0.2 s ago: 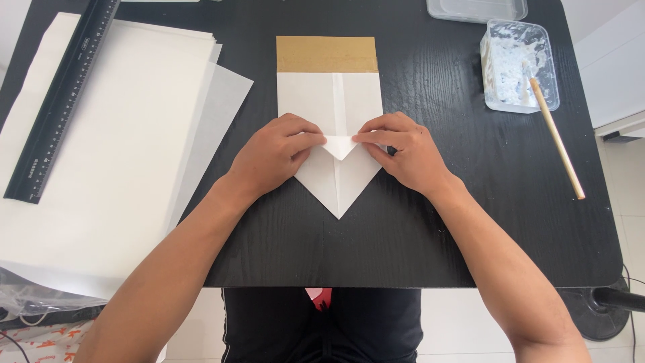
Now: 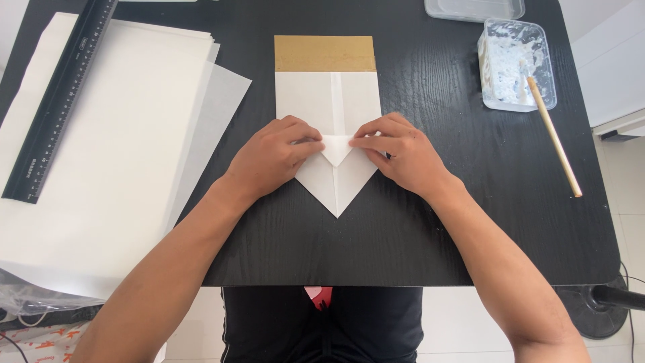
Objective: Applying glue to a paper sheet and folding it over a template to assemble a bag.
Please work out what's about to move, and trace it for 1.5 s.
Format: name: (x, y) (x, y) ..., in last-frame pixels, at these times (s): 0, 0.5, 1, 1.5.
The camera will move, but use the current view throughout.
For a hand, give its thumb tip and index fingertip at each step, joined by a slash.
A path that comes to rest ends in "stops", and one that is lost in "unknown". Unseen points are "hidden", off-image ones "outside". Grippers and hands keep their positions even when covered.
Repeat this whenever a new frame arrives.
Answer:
left hand: (309, 146)/(317, 149) (319, 160)/(326, 170) (307, 144)/(315, 131) (303, 145)/(312, 129)
right hand: (366, 147)/(354, 145) (357, 161)/(345, 166) (352, 162)/(342, 168) (426, 171)/(431, 146)

